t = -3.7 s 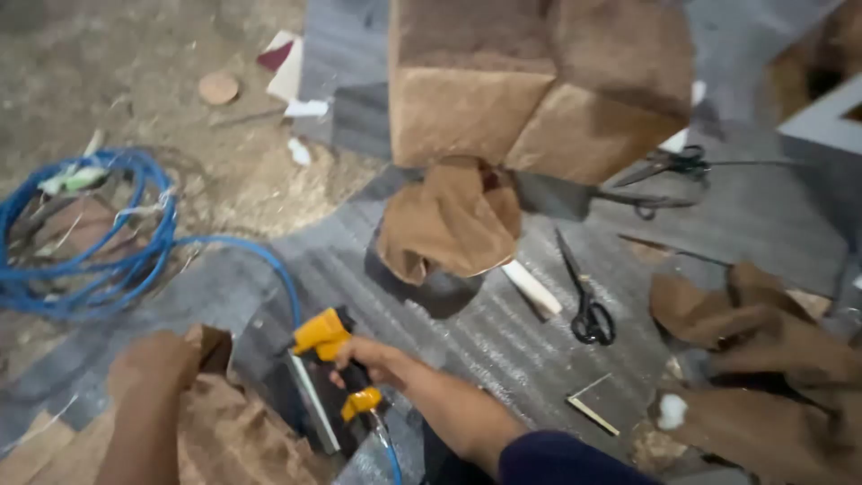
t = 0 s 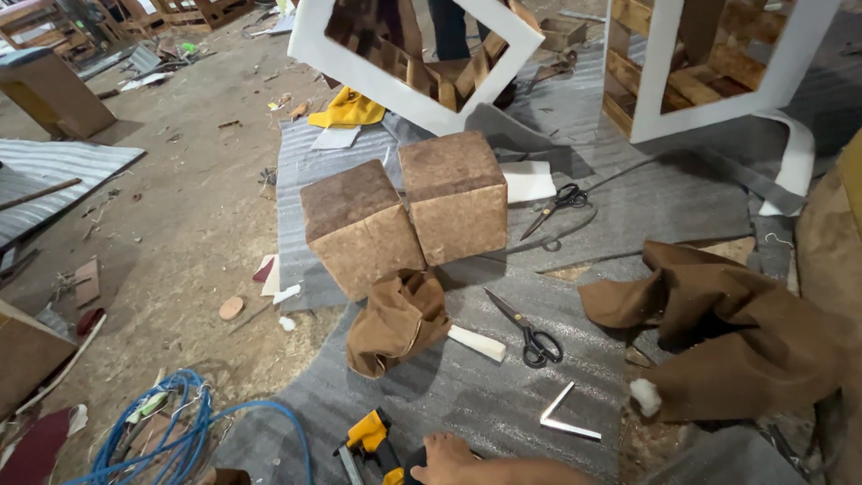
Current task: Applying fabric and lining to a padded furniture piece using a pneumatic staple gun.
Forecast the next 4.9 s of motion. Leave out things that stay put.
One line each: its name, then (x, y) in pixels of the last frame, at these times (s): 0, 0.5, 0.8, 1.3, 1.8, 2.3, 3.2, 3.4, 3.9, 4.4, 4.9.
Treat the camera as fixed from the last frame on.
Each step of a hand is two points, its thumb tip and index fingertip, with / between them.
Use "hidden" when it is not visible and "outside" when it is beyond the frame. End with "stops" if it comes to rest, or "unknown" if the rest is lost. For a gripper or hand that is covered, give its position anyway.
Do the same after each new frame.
yellow pneumatic staple gun: (372, 447) (372, 447) (372, 447) (372, 447) (372, 447) (372, 447) (372, 447) (372, 447) (372, 447) (372, 447) (354, 431)
tan fabric-covered padded cube: (222, 478) (222, 478) (222, 478) (222, 478) (222, 478) (222, 478) outside outside outside outside outside
right hand: (416, 473)/(431, 440) (415, 468)/(428, 438) (419, 466)/(432, 435) (424, 464)/(438, 434) (423, 467)/(437, 435) outside outside outside outside outside (353, 439)/(350, 424)

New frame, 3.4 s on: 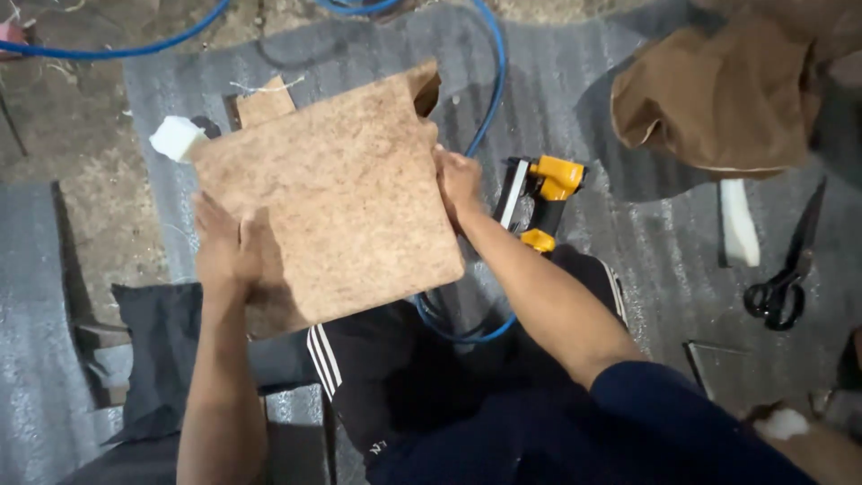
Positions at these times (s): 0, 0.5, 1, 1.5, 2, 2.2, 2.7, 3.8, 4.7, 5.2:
yellow pneumatic staple gun: (544, 198) (544, 198) (544, 198) (550, 177) (523, 149) (520, 149) (534, 181) (577, 233) (612, 268) (618, 260)
tan fabric-covered padded cube: (327, 202) (371, 185) (396, 193) (455, 208) (470, 196) (470, 191) (466, 203) (455, 220) (460, 232) (471, 240)
left hand: (246, 212)/(194, 187) (417, 179)/(366, 127) (450, 157)/(428, 112) (447, 178)/(435, 119) (454, 166)/(439, 127) (462, 166)/(440, 131) (458, 168)/(437, 104) (443, 197)/(430, 153) (439, 189)/(434, 126) (466, 172)/(436, 127)
right hand: (440, 147)/(438, 164) (446, 146)/(437, 165) (457, 157)/(448, 176) (542, 182)/(548, 166) (518, 161)/(490, 136) (509, 162)/(485, 141) (518, 200)/(492, 174) (541, 249)/(509, 213) (545, 269)/(514, 232) (542, 258)/(511, 224)

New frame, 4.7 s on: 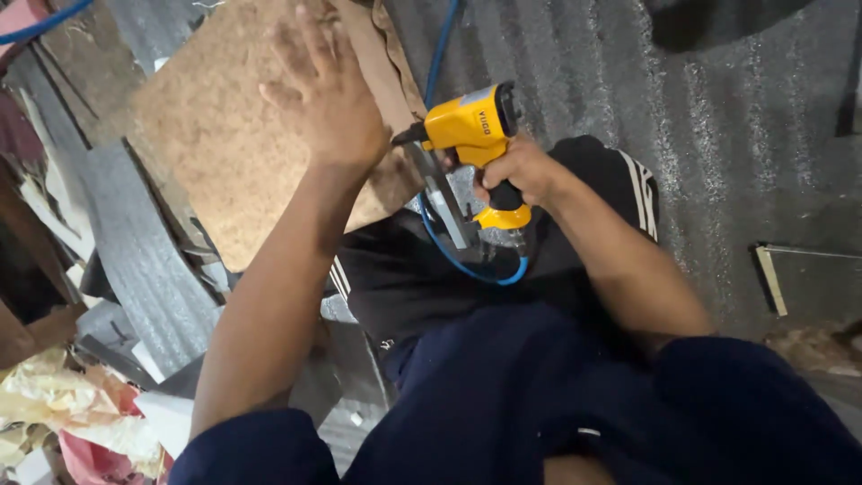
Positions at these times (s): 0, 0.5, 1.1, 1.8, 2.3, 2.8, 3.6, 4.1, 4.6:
yellow pneumatic staple gun: (474, 155) (475, 143) (520, 167) (596, 255) stops
tan fabric-covered padded cube: (276, 128) (274, 135) (278, 163) (354, 150) (333, 106) (367, 166) (465, 204) (467, 164) (471, 185)
left hand: (360, 97)/(334, 18) (377, 70)/(331, 17) (342, 132)/(315, 68) (229, 53)/(269, 15) (150, 184)/(173, 115) (319, 224)/(267, 173) (466, 124)/(466, 117) (464, 119)/(466, 112) (469, 118)/(469, 111)
right hand: (489, 180)/(452, 138) (489, 167)/(451, 130) (510, 174)/(504, 171) (434, 98)/(424, 111) (582, 51)/(500, 40) (491, 44)/(505, 40) (503, 192)/(512, 217) (472, 78)/(475, 104) (500, 96)/(504, 122)

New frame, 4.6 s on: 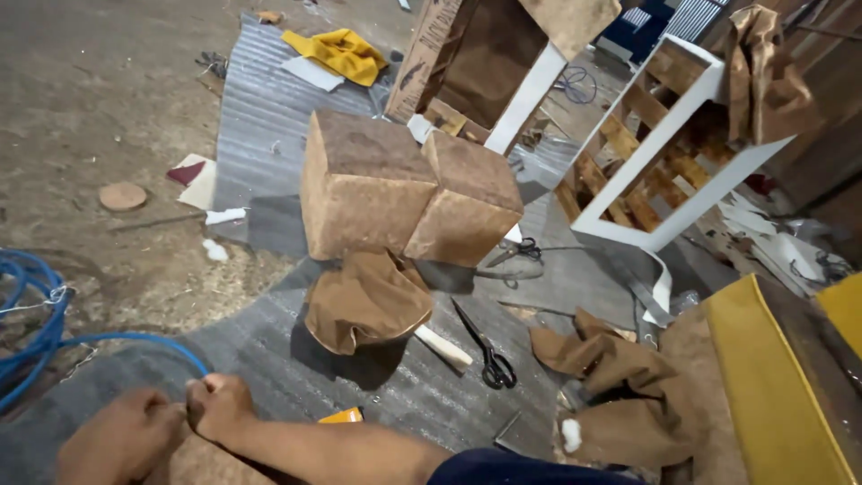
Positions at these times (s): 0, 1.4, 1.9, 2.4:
tan fabric-covered padded cube: (202, 465) (122, 481) (106, 449) (105, 456)
left hand: (177, 410)/(168, 412) (109, 455)/(104, 452) unknown
right hand: (190, 386)/(202, 404) (150, 432)/(159, 447) (174, 403)/(181, 434) (179, 401)/(184, 428)

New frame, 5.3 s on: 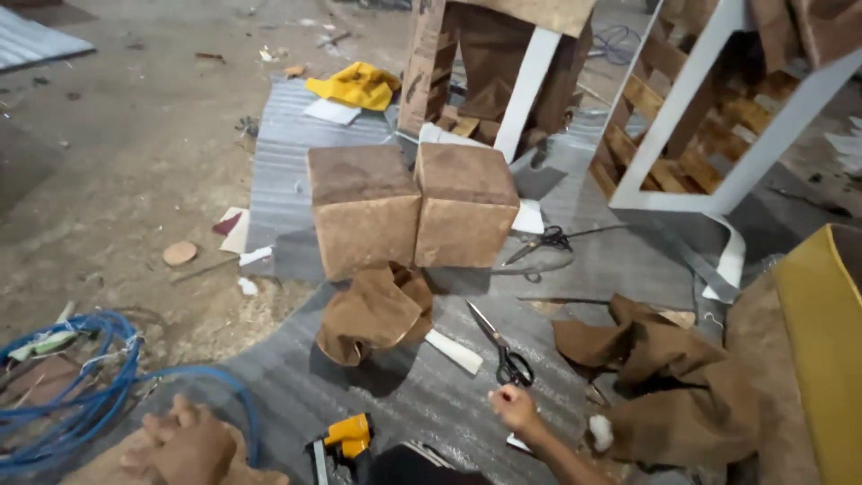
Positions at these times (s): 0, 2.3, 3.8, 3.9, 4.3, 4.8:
tan fabric-covered padded cube: (168, 461) hidden outside outside outside outside
right hand: (491, 394)/(494, 404) (433, 375)/(436, 384) (221, 422)/(217, 442) (221, 422)/(218, 442) (208, 422)/(210, 446) (309, 416)/(314, 409)

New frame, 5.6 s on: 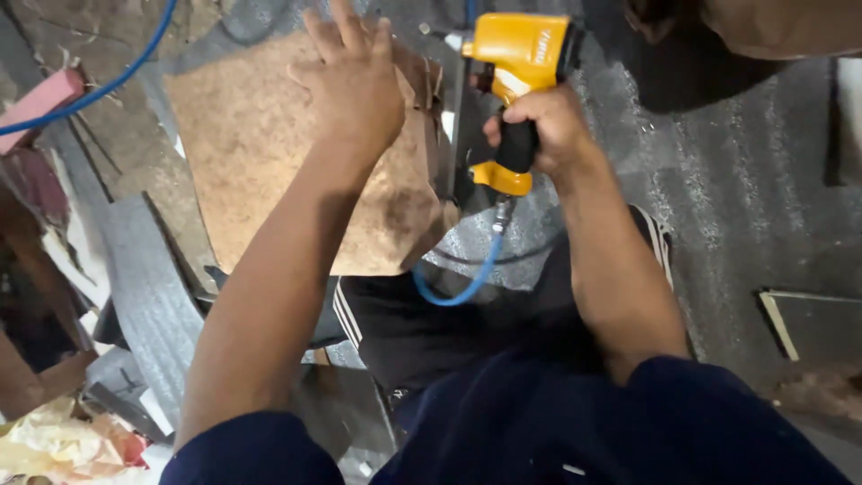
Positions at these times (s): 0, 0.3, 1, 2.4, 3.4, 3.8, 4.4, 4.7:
yellow pneumatic staple gun: (512, 92) (469, 100) (516, 141) (533, 133) (533, 133) (533, 133) (502, 171) (481, 203)
tan fabric-covered padded cube: (310, 155) (301, 155) (326, 170) (292, 148) (257, 162) (270, 176) (285, 181) (280, 172)
left hand: (381, 80)/(377, 14) (379, 73)/(371, 9) (407, 122)/(370, 25) (277, 229)/(272, 202) (375, 189)/(348, 137) (402, 185)/(370, 141) (417, 180)/(382, 147) (397, 187)/(390, 141)
right hand: (514, 110)/(492, 85) (476, 122)/(443, 90) (520, 143)/(498, 128) (435, 126)/(427, 138) (387, 124)/(376, 138) (533, 145)/(566, 140) (501, 205)/(486, 158) (490, 242)/(459, 207)

